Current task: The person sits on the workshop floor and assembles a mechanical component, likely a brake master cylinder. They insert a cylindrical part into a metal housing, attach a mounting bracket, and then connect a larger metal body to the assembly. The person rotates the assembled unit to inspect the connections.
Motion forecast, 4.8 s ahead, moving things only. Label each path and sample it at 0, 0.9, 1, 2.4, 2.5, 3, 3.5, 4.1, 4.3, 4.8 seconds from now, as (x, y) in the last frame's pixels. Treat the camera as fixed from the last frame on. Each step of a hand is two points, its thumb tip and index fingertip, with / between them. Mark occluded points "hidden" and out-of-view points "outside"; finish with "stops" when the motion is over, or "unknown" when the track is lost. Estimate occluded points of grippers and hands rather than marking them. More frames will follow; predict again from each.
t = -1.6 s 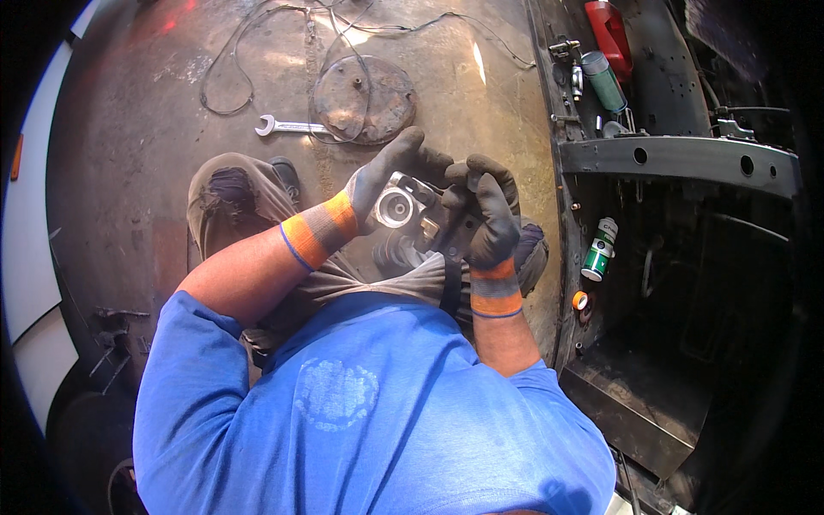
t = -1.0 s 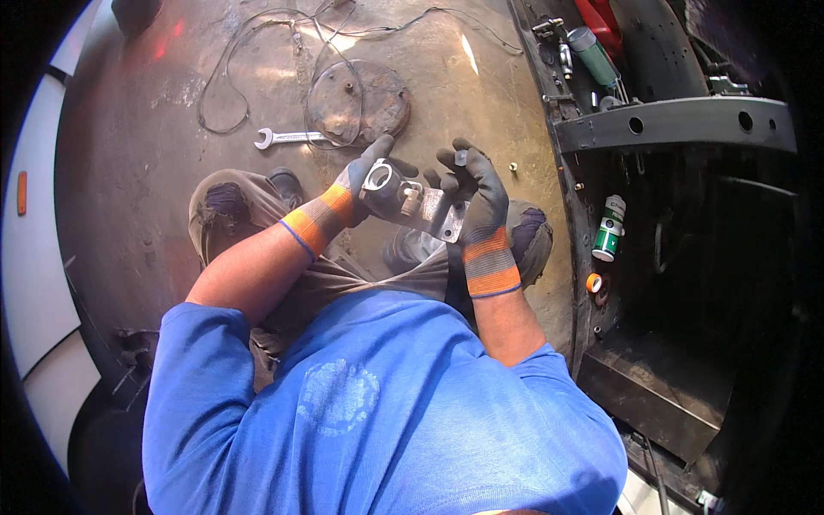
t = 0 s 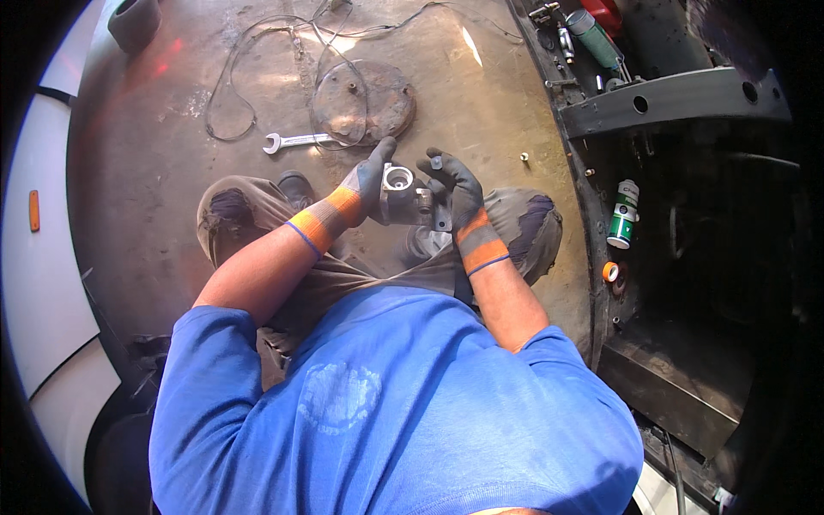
left hand: (388, 139)/(406, 174) (378, 130)/(409, 156) (379, 130)/(408, 157) (379, 131)/(407, 160) (378, 132)/(408, 161) (377, 131)/(407, 161) (381, 130)/(407, 157) (384, 127)/(410, 156) stops

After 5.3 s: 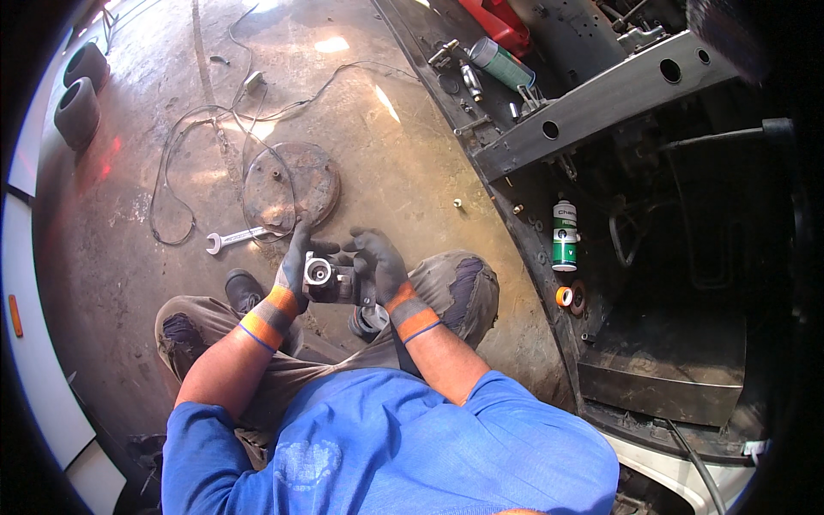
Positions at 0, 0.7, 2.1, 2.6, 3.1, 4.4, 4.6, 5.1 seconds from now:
metal valve housing with mounting bracket: (331, 278) (338, 251) (287, 212) (301, 211) (303, 213) (308, 207) stops
left hand: (299, 221)/(335, 248) (325, 237)/(337, 228) (297, 227)/(281, 188) (309, 228)/(291, 185) (310, 232)/(292, 186) (313, 228)/(311, 180) stops
right hand: (363, 240)/(355, 231) (378, 227)/(366, 219) (347, 158)/(330, 158) (349, 160)/(337, 158) (352, 161)/(339, 159) (322, 202)/(311, 176) (320, 201)/(310, 176) (340, 180)/(328, 169)

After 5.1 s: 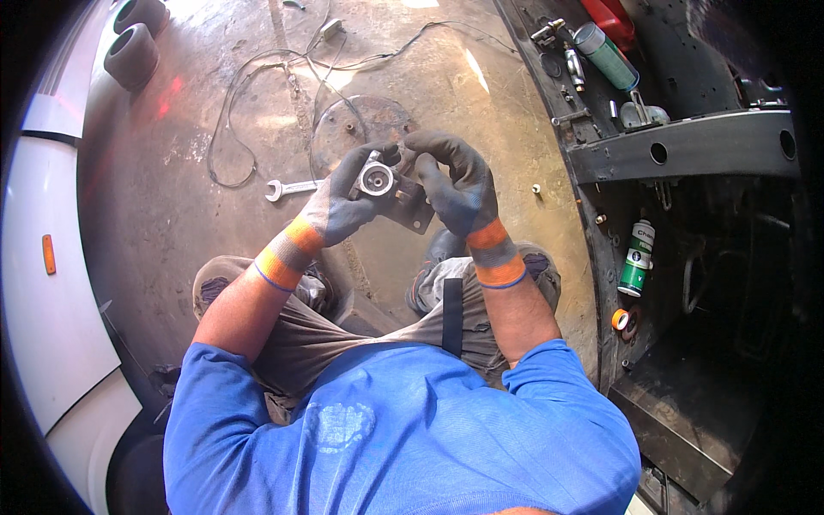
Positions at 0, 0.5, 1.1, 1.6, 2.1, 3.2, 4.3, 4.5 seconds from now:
metal valve housing with mounting bracket: (384, 184) (382, 185) (389, 189) (382, 182) (382, 181) (390, 188) (421, 172) (425, 178)
left hand: (389, 199)/(391, 151) (385, 205)/(395, 153) (388, 206)/(389, 152) (390, 195)/(375, 136) (400, 206)/(379, 155) (367, 164)/(373, 166) (385, 179)/(398, 157) (388, 180)/(401, 152)
right hand: (424, 158)/(412, 143) (419, 162)/(411, 145) (418, 165)/(407, 147) (417, 158)/(412, 149) (403, 170)/(409, 165) (413, 154)/(403, 152) (397, 186)/(406, 153) (397, 185)/(405, 158)

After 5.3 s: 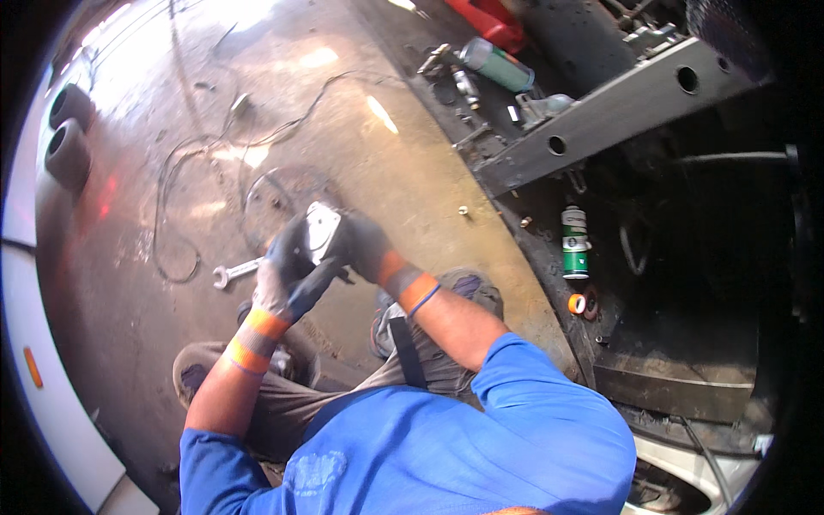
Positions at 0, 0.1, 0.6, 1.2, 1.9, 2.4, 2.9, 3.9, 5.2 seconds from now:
left hand: (338, 260)/(319, 217) (333, 258)/(318, 220) (326, 260)/(315, 220) (323, 259)/(313, 219) (320, 260)/(312, 221) (327, 256)/(319, 221) (335, 255)/(287, 200) (327, 257)/(288, 196) (322, 258)/(283, 199)
right hand: (334, 231)/(317, 221) (334, 229)/(316, 220) (335, 219)/(318, 217) (332, 213)/(321, 217) (332, 213)/(316, 214) (329, 222)/(321, 208) (336, 208)/(328, 213) (335, 210)/(326, 214) (326, 216)/(318, 221)

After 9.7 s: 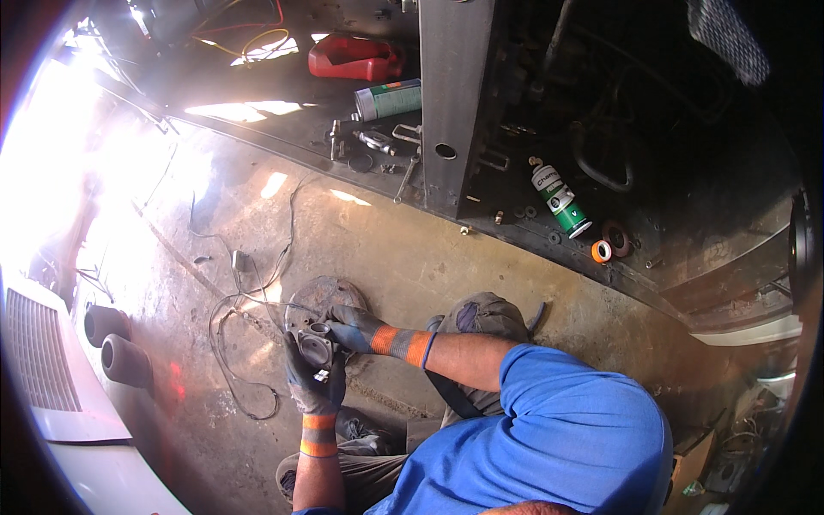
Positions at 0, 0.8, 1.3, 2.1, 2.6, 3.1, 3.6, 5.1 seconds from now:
metal valve housing with mounting bracket: (315, 348) (315, 348) (315, 347) (315, 348) (316, 347) (309, 344) (290, 351) (287, 348)
left hand: (335, 354)/(285, 334) (334, 356)/(285, 335) (334, 355)/(285, 334) (336, 356)/(287, 334) (335, 355)/(287, 333) (326, 358)/(274, 335) (308, 357)/(253, 339) (305, 359)/(254, 338)
right hand: (324, 326)/(325, 327) (325, 325)/(323, 325) (324, 325)/(325, 325) (322, 328)/(323, 326) (324, 326)/(318, 321) (339, 289)/(333, 290) (364, 197)/(355, 203) (386, 145)/(403, 116)

